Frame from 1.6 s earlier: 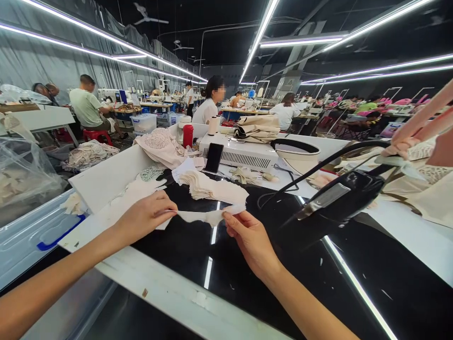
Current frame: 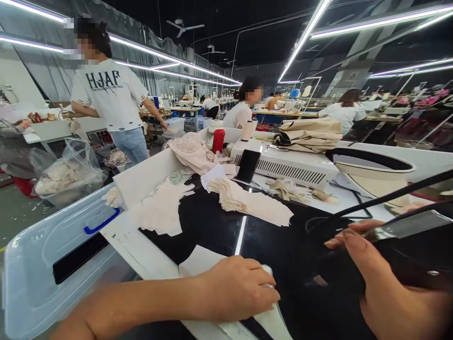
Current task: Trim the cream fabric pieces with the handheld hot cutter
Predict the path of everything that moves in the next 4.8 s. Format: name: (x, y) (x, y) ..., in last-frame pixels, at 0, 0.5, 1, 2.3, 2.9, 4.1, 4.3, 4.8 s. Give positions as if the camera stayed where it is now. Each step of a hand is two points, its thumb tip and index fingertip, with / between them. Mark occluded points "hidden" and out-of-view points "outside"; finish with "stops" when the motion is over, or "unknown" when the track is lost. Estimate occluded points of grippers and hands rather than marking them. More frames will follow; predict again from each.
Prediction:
cream fabric piece: (230, 288) (238, 298) (237, 297) (236, 297) (235, 298) (206, 257) stops
black handheld hot cutter: (426, 254) (380, 239) (357, 232) (357, 232) (350, 233) (406, 271) (404, 269) (392, 263)
left hand: (271, 298)/(264, 299) (270, 299)/(272, 298) (271, 302)/(273, 296) (269, 298)/(271, 294) (271, 304)/(270, 295) (261, 308)/(265, 301) (268, 326)/(269, 306) (265, 322)/(266, 302)

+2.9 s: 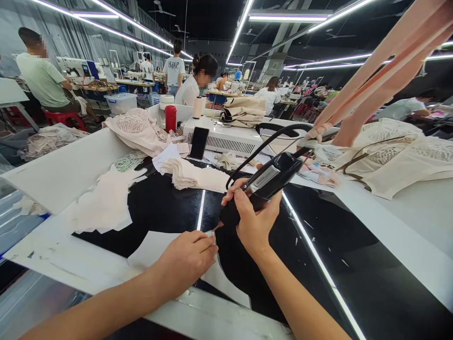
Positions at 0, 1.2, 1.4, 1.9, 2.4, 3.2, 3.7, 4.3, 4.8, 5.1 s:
cream fabric piece: (190, 262) (160, 237) (160, 237) (160, 236) (159, 236) (163, 235) stops
black handheld hot cutter: (263, 186) (289, 205) (288, 205) (282, 202) (279, 201) (296, 216) (295, 215) (283, 202) (264, 199) (278, 202)
left hand: (217, 255)/(217, 248) (208, 263)/(212, 255) (214, 273)/(214, 258) (212, 271)/(212, 255) (213, 271)/(214, 255) (199, 263)/(203, 251) stops
right hand: (233, 187)/(251, 184) (252, 208)/(271, 189) (250, 208)/(268, 194) (247, 206)/(266, 191) (244, 205)/(264, 192) (252, 217)/(277, 194) (251, 217)/(278, 192) (242, 203)/(266, 185) (230, 200)/(250, 184) (240, 203)/(263, 187)

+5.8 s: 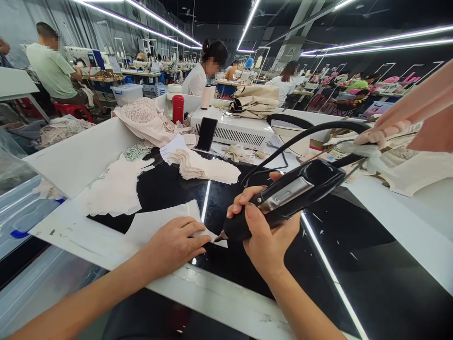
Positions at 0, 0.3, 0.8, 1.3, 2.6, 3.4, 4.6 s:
cream fabric piece: (168, 218) (169, 219) (169, 218) (196, 230) (186, 251) stops
black handheld hot cutter: (283, 199) (302, 200) (295, 200) (304, 193) (289, 191) stops
left hand: (202, 246)/(211, 239) (203, 247)/(209, 240) (201, 242)/(208, 234) (188, 235)/(193, 237) (207, 247)/(215, 235) (206, 246)/(212, 235) (205, 248)/(220, 230)
right hand: (244, 199)/(270, 178) (255, 201)/(281, 183) (252, 200)/(280, 180) (261, 191)/(287, 181) (252, 190)/(276, 187) stops

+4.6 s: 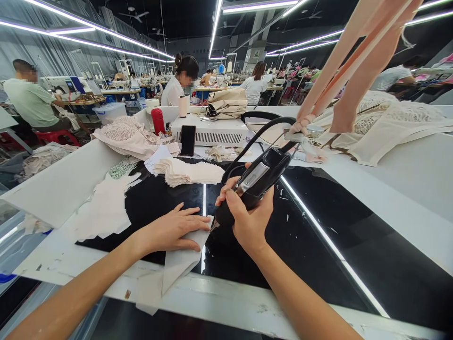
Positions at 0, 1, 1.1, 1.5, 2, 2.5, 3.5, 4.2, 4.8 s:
black handheld hot cutter: (253, 181) (252, 183) (252, 184) (252, 190) (250, 196) (252, 193) (258, 192) (230, 169) (219, 169)
left hand: (198, 252)/(211, 231) (199, 252)/(212, 232) (198, 251)/(211, 233) (196, 249)/(211, 232) (198, 252)/(211, 231) (191, 232)/(194, 227) (188, 225)/(195, 225) (187, 229)/(193, 229) (186, 229)/(194, 228)
right hand: (224, 189)/(243, 181) (223, 189)/(241, 182) (221, 192)/(240, 184) (219, 197)/(238, 187) (217, 203)/(234, 193) (219, 198)/(239, 187) (227, 199)/(245, 173) (204, 175)/(220, 160) (195, 176)/(210, 161)

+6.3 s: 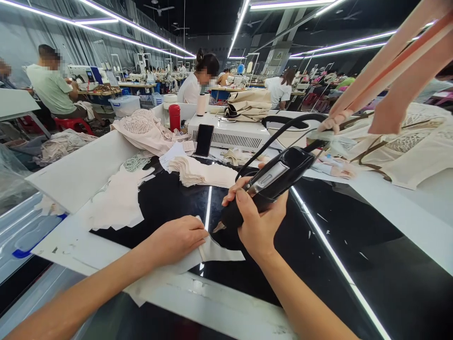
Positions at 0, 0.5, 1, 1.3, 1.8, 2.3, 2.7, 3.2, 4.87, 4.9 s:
cream fabric piece: (188, 257) (187, 259) (187, 259) (187, 259) (189, 256) (185, 243) (182, 243) (181, 243) (196, 243) (197, 238)
black handheld hot cutter: (267, 185) (257, 185) (260, 187) (262, 190) (299, 200) (310, 212) (300, 204) (284, 198) (338, 195) (338, 195)
left hand: (206, 238)/(206, 239) (201, 242)/(206, 243) (199, 241)/(204, 242) (198, 241)/(204, 244) (206, 245)/(210, 245) (211, 258)/(216, 257) (207, 259)/(216, 258) (208, 257)/(215, 257) (211, 202)/(212, 199) (210, 198)/(213, 194)
right hand: (234, 187)/(254, 182) (225, 189)/(247, 184) (226, 191)/(247, 187) (227, 195)/(249, 188) (258, 204)/(283, 194) (263, 216)/(295, 196) (255, 208)/(282, 198) (243, 202)/(266, 194) (210, 229)/(209, 222) (210, 229)/(209, 222)

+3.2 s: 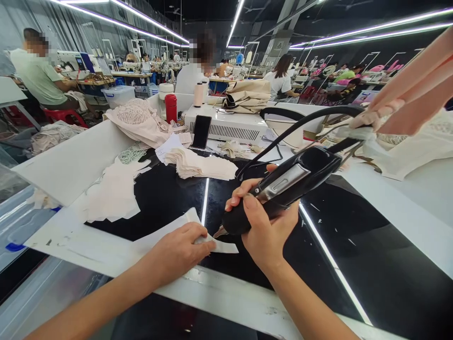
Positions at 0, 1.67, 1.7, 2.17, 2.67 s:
cream fabric piece: (178, 233) (193, 233) (194, 228) (207, 166) (204, 165)
black handheld hot cutter: (280, 187) (334, 183) stops
left hand: (205, 246)/(212, 246) (207, 193)/(209, 190) (207, 189)/(210, 185) (194, 144)/(198, 136) (188, 152)/(193, 151)
right hand: (240, 191)/(263, 182) (207, 219)/(206, 213) (207, 219)/(206, 213) (219, 163)/(218, 162) (219, 152)/(221, 148)

